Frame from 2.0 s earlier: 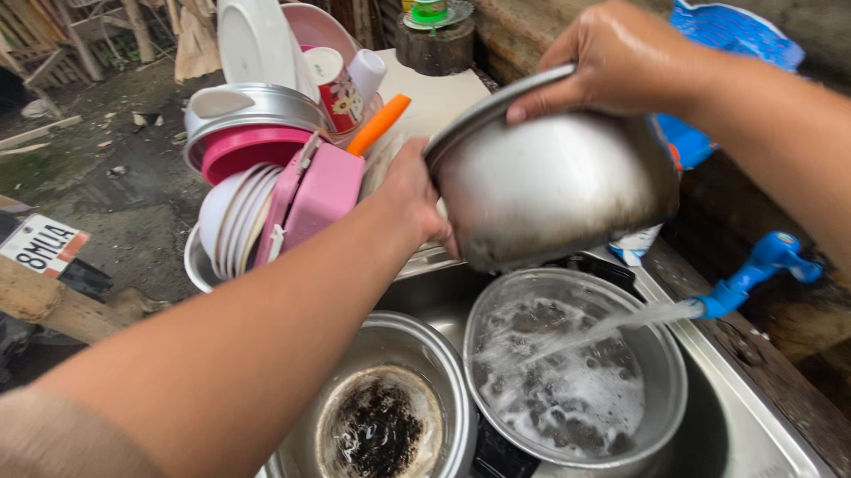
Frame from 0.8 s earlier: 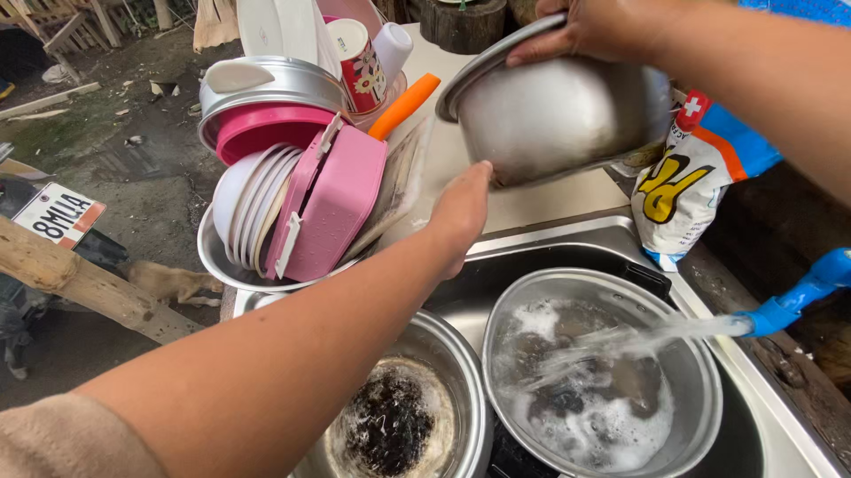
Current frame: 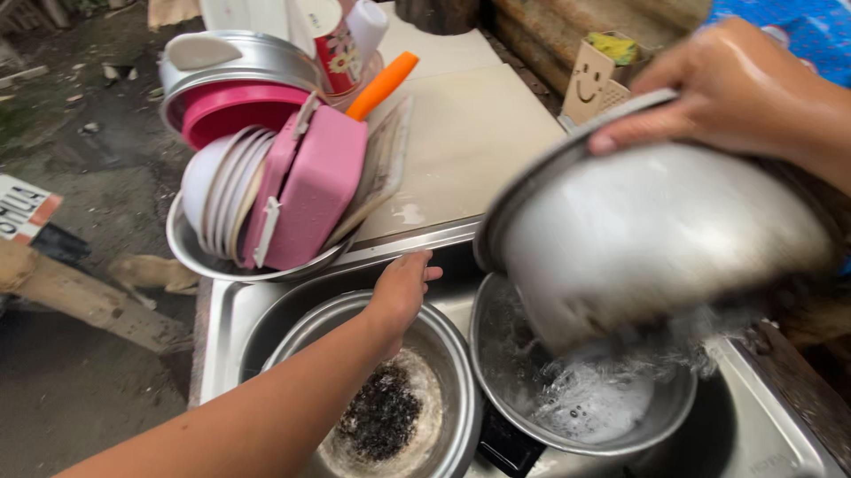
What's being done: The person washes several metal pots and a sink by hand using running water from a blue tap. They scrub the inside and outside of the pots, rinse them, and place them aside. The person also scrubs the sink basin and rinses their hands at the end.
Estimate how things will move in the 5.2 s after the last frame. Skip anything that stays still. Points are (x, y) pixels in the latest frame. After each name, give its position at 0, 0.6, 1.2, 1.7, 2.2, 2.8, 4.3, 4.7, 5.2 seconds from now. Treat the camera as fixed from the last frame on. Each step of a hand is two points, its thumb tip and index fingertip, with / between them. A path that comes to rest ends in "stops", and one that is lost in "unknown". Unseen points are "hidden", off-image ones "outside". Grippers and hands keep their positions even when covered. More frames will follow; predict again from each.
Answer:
silver metal pot with patchy scorched base: (658, 232) (550, 135) (557, 298) (595, 318) (574, 331) (573, 327) (579, 319) (590, 322) (591, 314)
left hand: (425, 253)/(431, 256) (436, 199)/(448, 218) (564, 219)/(514, 170) (645, 280)/(615, 213) (555, 283)/(540, 225) (553, 279)/(539, 223) (496, 257)/(454, 240) (522, 260)/(467, 231) (515, 250)/(469, 228)
right hand: (610, 152)/(639, 116) (619, 53)/(635, 71) (611, 342)/(595, 333) (666, 292)/(645, 292) (700, 301)/(683, 294) (690, 225)/(674, 206) (696, 292)/(673, 289) (726, 194)/(681, 189) (622, 202)/(628, 190)

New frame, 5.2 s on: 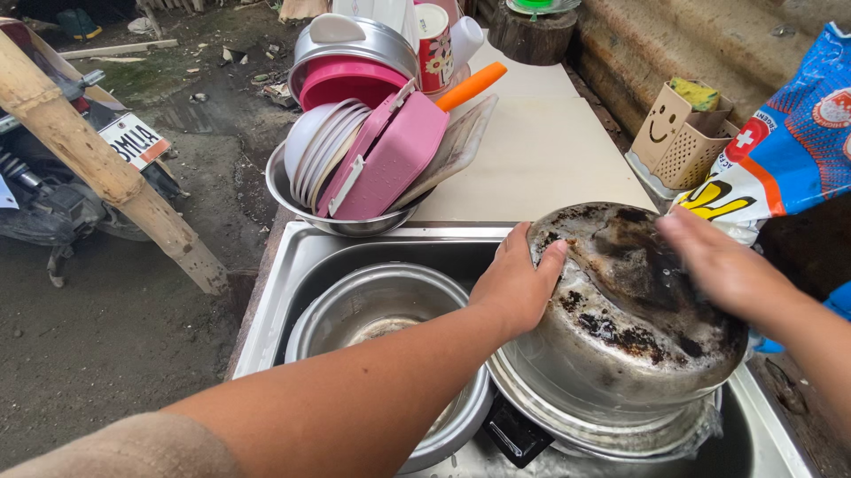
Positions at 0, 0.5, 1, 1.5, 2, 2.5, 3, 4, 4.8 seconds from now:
silver metal pot with patchy scorched base: (621, 325) (628, 325) (614, 326) (619, 322) (626, 327) (620, 324) (620, 324) (607, 327) (678, 254)
left hand: (559, 242)/(518, 222) (568, 248)/(528, 216) (547, 249)/(512, 222) (580, 262)/(538, 211) (608, 251)/(578, 194) (588, 249)/(516, 234) (577, 249)/(509, 240) (519, 240)/(500, 261) (522, 199)/(538, 230)
right hand: (671, 225)/(680, 221) (740, 350)/(723, 341) (742, 349)/(713, 335) (770, 239)/(750, 219) (728, 262)/(723, 254) (739, 331)/(718, 315) (775, 256)/(752, 241) (723, 344)/(680, 361) (768, 205)/(767, 191)

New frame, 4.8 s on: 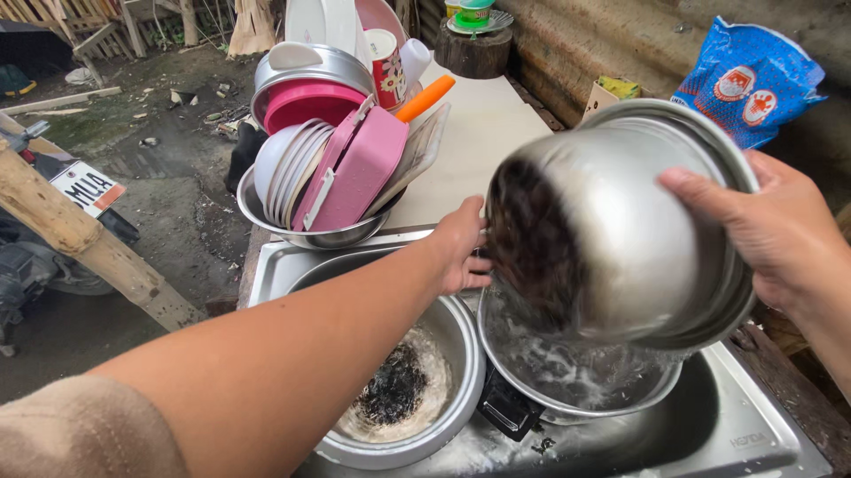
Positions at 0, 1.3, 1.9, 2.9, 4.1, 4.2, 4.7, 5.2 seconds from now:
silver metal pot with patchy scorched base: (618, 228) (591, 294) (594, 300) (599, 306) (599, 309) (599, 312) (596, 306) (606, 307)
left hand: (483, 197)/(501, 225) (534, 260)/(532, 212) (538, 265)/(537, 221) (538, 287)/(538, 240) (535, 292)/(533, 251) (539, 290)/(532, 250) (544, 287)/(528, 241) (555, 289)/(531, 240)
right hand: (677, 175)/(677, 166) (552, 376)/(548, 368) (537, 362)/(523, 345) (546, 349)/(540, 335) (537, 343)/(534, 340) (527, 321)/(524, 303) (536, 370)/(520, 348) (592, 316)/(589, 302)

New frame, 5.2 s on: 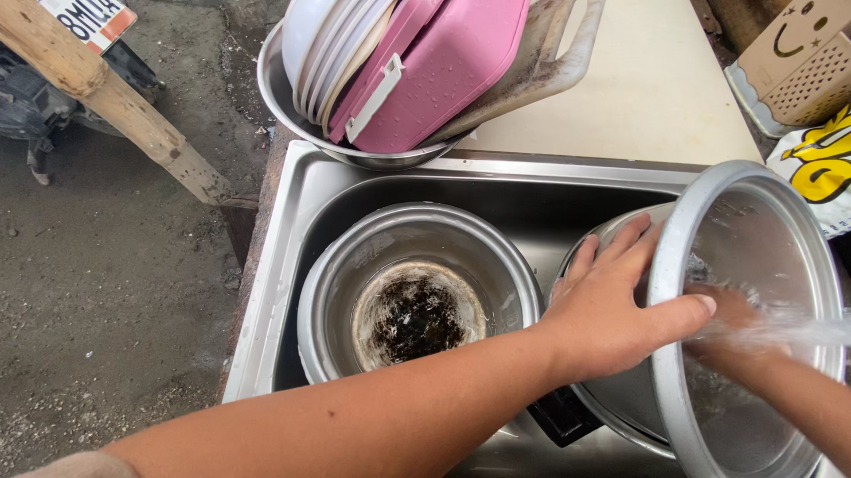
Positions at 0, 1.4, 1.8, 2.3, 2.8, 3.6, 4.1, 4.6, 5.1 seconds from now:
silver metal pot with patchy scorched base: (731, 319) (730, 326) (759, 358) (818, 389) outside outside outside outside outside
left hand: (709, 314)/(674, 216) (704, 306)/(671, 221) (702, 285)/(673, 222) (616, 215)/(601, 231) (543, 235)/(545, 243) (547, 234)/(568, 260) (561, 259)/(569, 293) (560, 176)/(560, 198) (567, 180)/(573, 195)
right hand: (683, 303)/(683, 284) (668, 274)/(666, 253) (650, 402)/(638, 374) (745, 392)/(743, 358) outside (792, 337)/(798, 307) (809, 356)/(816, 331) outside/(829, 203) outside

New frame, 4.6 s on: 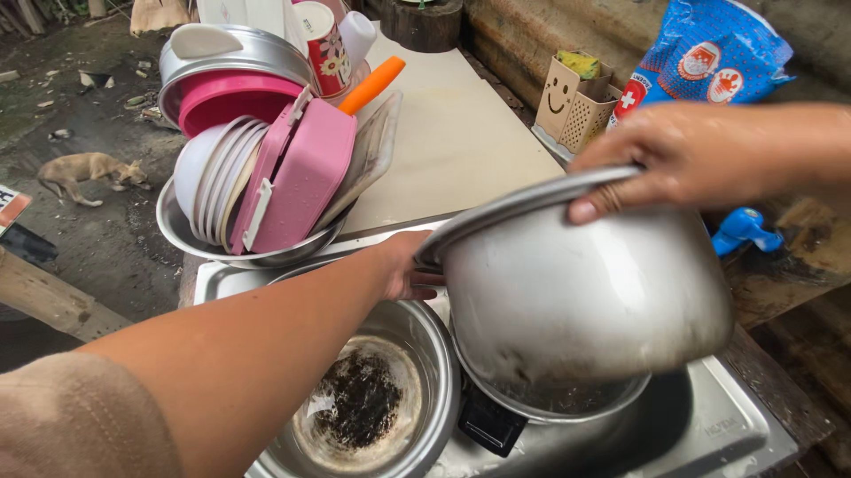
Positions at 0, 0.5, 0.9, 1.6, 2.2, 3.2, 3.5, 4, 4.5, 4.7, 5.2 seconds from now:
silver metal pot with patchy scorched base: (582, 279) (589, 207) (601, 198) (561, 148) (499, 126) stops
silver metal pot with black burnt bottom: (356, 385) (356, 385) (356, 385) (356, 385) (356, 385) (356, 385) (356, 385) (344, 367) (367, 314) (401, 293) (510, 301)
left hand: (442, 235)/(451, 251) (453, 237)/(465, 247) (478, 249)/(519, 254) (518, 267)/(536, 292) (459, 293)/(464, 288) (418, 356)/(411, 338) (420, 396)/(419, 397) (407, 447)/(404, 429) (383, 259)/(403, 258) (441, 192)/(443, 197) (583, 206)/(582, 170)
right hand: (573, 226)/(575, 211) (632, 178)/(615, 161) (708, 135)/(677, 150) (653, 156)/(593, 156) (508, 164)/(504, 178) (510, 407)/(505, 377) (542, 381)/(546, 367) (524, 429)/(524, 392) (476, 285)/(473, 251) (500, 221)/(480, 224) (559, 290)/(521, 295)

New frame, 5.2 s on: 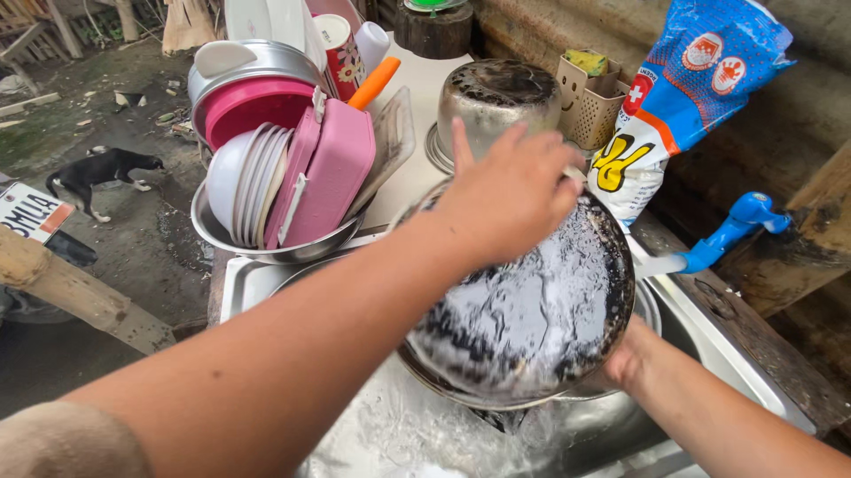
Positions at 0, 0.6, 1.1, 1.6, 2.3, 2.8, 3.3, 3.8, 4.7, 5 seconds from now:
silver metal pot with black burnt bottom: (512, 285) (546, 277) (525, 278) (506, 301) (541, 281) (508, 294) (480, 292) (354, 373) (419, 349) (407, 355)
left hand: (574, 191)/(573, 159) (661, 371)/(669, 309) (576, 311)/(584, 239) (485, 264)/(480, 220) (491, 231)/(459, 189) (410, 265)/(424, 248) (391, 228)/(414, 209) (360, 268)/(383, 249) (430, 254)/(429, 250) (430, 249)/(435, 278)
right hand: (560, 277)/(525, 283) (657, 320)/(635, 314) (607, 302)/(579, 310) (574, 388)/(588, 350) (556, 382)/(542, 378) (645, 326)/(641, 329) (632, 337)/(611, 341) (466, 250)/(440, 258) (569, 321)/(556, 324) (470, 305)/(505, 297)

